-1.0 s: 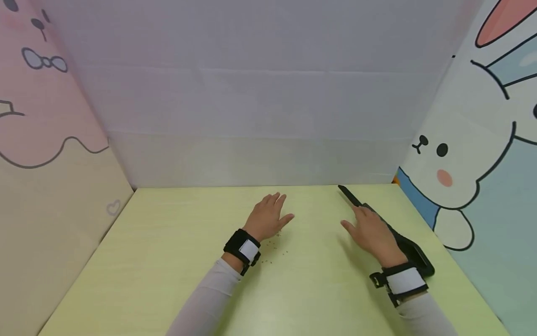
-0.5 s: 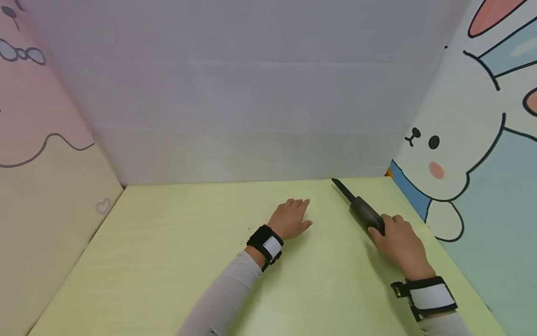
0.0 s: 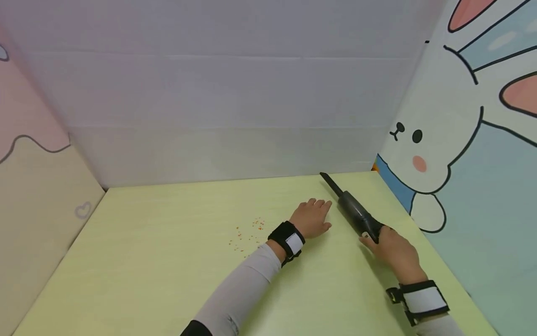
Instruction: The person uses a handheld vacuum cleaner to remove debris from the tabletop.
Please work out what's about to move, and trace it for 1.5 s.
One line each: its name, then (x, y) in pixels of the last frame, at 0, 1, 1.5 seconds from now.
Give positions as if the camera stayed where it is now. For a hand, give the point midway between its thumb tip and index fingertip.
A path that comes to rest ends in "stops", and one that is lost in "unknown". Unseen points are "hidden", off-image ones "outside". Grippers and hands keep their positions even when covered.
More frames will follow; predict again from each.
black handheld vacuum cleaner: (362, 217) (358, 220) (358, 233)
right hand: (371, 240) (373, 240) (379, 257)

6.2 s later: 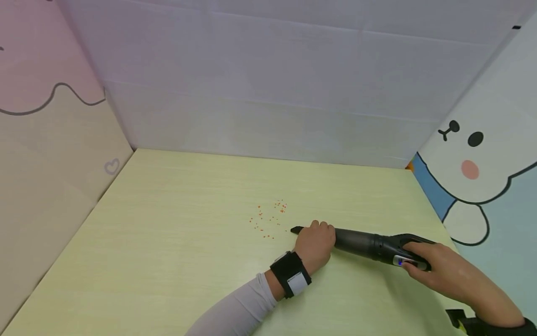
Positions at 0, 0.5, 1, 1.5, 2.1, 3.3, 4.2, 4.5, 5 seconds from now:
black handheld vacuum cleaner: (368, 245) (365, 246) (363, 246) (363, 249) (361, 245) (356, 249) (353, 247) stops
left hand: (326, 239) (323, 240) (321, 243) (320, 245) (320, 242) (313, 246) (312, 244) stops
right hand: (397, 261) (395, 262) (394, 262) (393, 265) (393, 263) (388, 266) (383, 264) stops

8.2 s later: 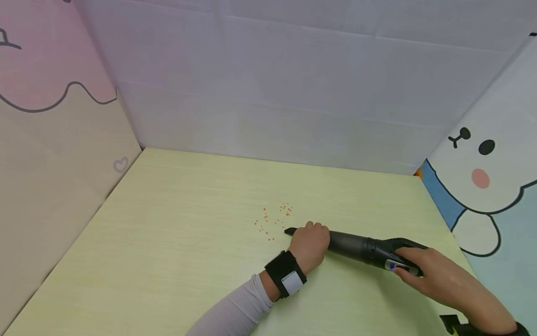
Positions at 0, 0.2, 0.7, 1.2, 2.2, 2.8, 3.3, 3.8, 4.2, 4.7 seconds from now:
left hand: (319, 241) (319, 241) (319, 240) (319, 240) (319, 238) (319, 236) (320, 235) (320, 233) stops

